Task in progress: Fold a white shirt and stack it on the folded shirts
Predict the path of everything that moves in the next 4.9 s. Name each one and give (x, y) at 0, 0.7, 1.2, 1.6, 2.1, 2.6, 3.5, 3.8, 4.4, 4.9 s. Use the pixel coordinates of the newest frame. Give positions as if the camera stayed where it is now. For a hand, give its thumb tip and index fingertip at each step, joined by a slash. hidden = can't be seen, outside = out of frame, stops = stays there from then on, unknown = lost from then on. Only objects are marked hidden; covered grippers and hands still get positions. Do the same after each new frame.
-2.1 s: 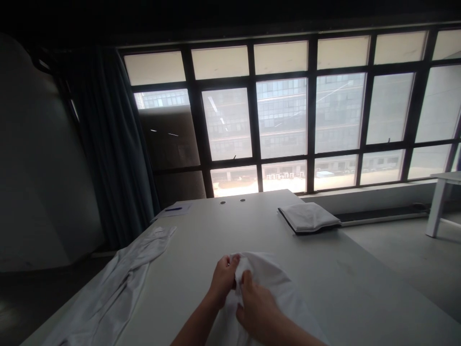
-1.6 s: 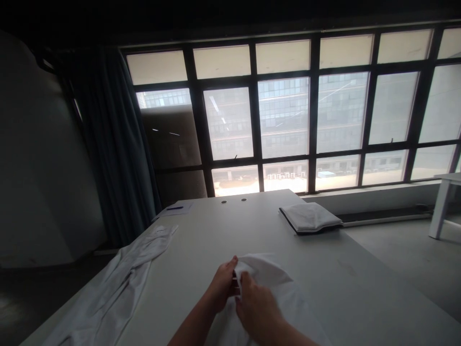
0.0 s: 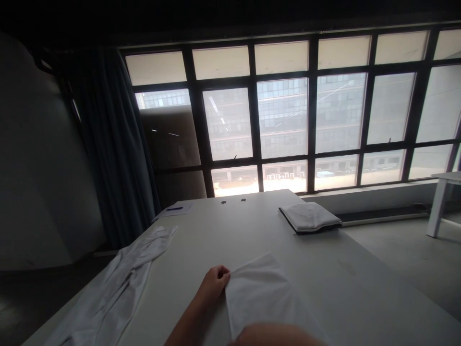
folded white shirt: (264, 300) (258, 311) (259, 312) (259, 310) (259, 310) (254, 309) (264, 305) (245, 291) (224, 279) (227, 280)
left hand: (231, 274)/(230, 276) (229, 272)/(230, 275) (228, 269)/(228, 276) (225, 272)/(225, 276) (224, 272)/(226, 277) (224, 272)/(226, 277) (266, 319)/(256, 276) (242, 286)/(229, 264) (248, 289)/(250, 272) (263, 312)/(257, 274)

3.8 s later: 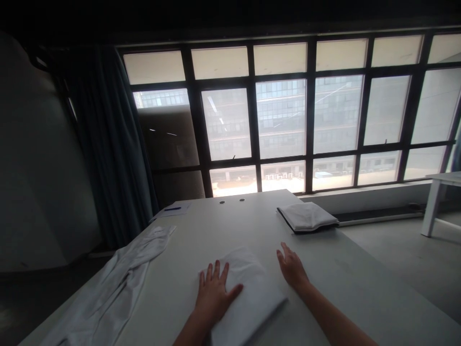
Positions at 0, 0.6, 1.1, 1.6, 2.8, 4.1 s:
folded white shirt: (243, 291) (222, 280) (225, 281) (231, 278) (238, 274) (245, 297)
left hand: (241, 286)/(227, 265) (246, 289)/(248, 272) (261, 311)/(255, 273) (254, 303)/(258, 283) (257, 306)/(255, 274) (209, 266)/(211, 264)
right hand: (279, 252)/(279, 245) (267, 268)/(262, 265) (271, 262)/(266, 264) (275, 260)/(271, 261) (272, 255)/(269, 250) (267, 260)/(266, 250)

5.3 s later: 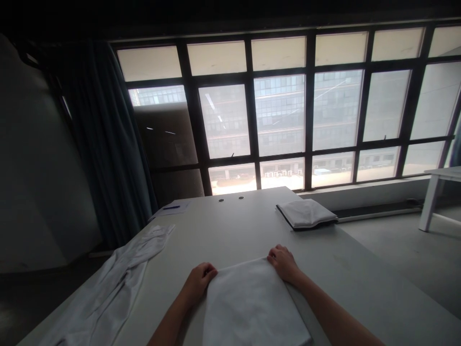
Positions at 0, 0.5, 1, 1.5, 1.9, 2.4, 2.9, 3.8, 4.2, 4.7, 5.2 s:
folded white shirt: (250, 304) (249, 305) (249, 311) (249, 314) (247, 314) (251, 310) (247, 308) (251, 300) (251, 282) (244, 262) (246, 253)
left hand: (216, 270)/(216, 275) (218, 269)/(216, 275) (235, 278)/(237, 279) (243, 279)/(241, 281) (240, 279)/(239, 282) (234, 280)/(232, 283) (217, 286)/(212, 287) (245, 323)/(249, 289) (264, 337)/(264, 288) (245, 293)/(246, 284) (239, 278)/(244, 274)
right hand: (270, 257)/(269, 258) (268, 259)/(267, 260) (255, 272)/(255, 274) (253, 275)/(251, 279) (250, 277)/(248, 282) (265, 273)/(264, 273) (277, 274)/(274, 271) (270, 276)/(270, 269) (261, 299)/(268, 291) (258, 306)/(258, 279) (253, 273)/(251, 275)

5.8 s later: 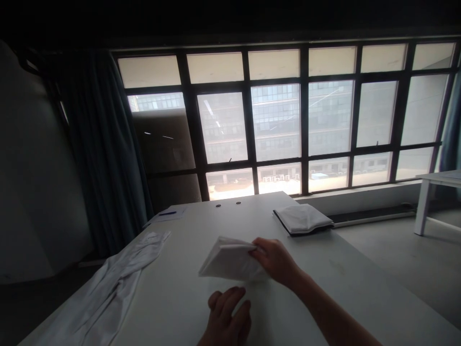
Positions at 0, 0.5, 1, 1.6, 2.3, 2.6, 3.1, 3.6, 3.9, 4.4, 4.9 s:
folded white shirt: (232, 260) (256, 275) (245, 264) (242, 258) (235, 257) (234, 259) (235, 262) (302, 271) (318, 235) (299, 214) (300, 214)
left hand: (236, 311)/(247, 305) (248, 309)/(256, 282) (231, 298)/(246, 281) (240, 297)/(246, 293) (229, 279)/(233, 278) (236, 289)/(241, 277) (226, 287)/(233, 275) (230, 283)/(230, 278) (236, 283)/(236, 280) (239, 282)/(241, 283) (241, 284)/(243, 289)
right hand: (251, 251)/(252, 252) (268, 255)/(269, 249) (269, 262)/(263, 260) (258, 276)/(255, 277) (252, 280)/(245, 268) (256, 266)/(246, 262) (253, 268)/(245, 265) (299, 241)/(300, 244) (310, 207)/(311, 211) (300, 221)/(301, 217) (306, 227)/(303, 224)

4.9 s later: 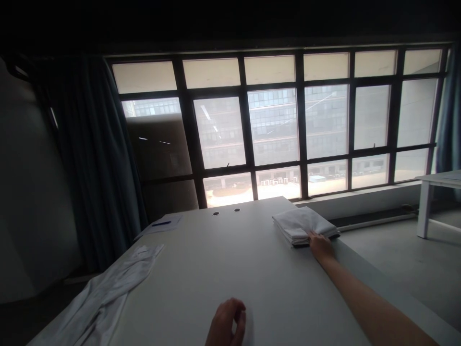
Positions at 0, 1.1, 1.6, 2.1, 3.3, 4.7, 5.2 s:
crumpled white long-sleeved shirt: (99, 301) (99, 301) (149, 307) (205, 314) (229, 304) (239, 303) (229, 305)
left hand: (243, 312)/(245, 317) (118, 299)/(115, 300) unknown
right hand: (311, 237)/(308, 233) (253, 304)/(255, 281) (253, 302)/(254, 284) outside (266, 273)/(264, 265) (248, 336)/(236, 338) outside

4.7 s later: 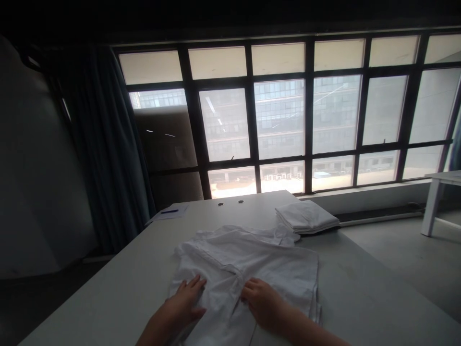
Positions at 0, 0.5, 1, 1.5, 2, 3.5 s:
crumpled white long-sleeved shirt: (243, 279) (235, 278) (230, 271) (228, 272) (233, 292) (233, 285)
left hand: (203, 313)/(204, 281) (204, 303)/(208, 289) (218, 293)/(213, 267) (215, 294)/(204, 271) (208, 317)/(205, 301) (244, 301)/(250, 286)
right hand: (251, 307)/(241, 308) (255, 322)/(250, 315) (261, 274)/(262, 263) (269, 300)/(262, 258) (257, 288)/(265, 283) (275, 252)/(276, 256)

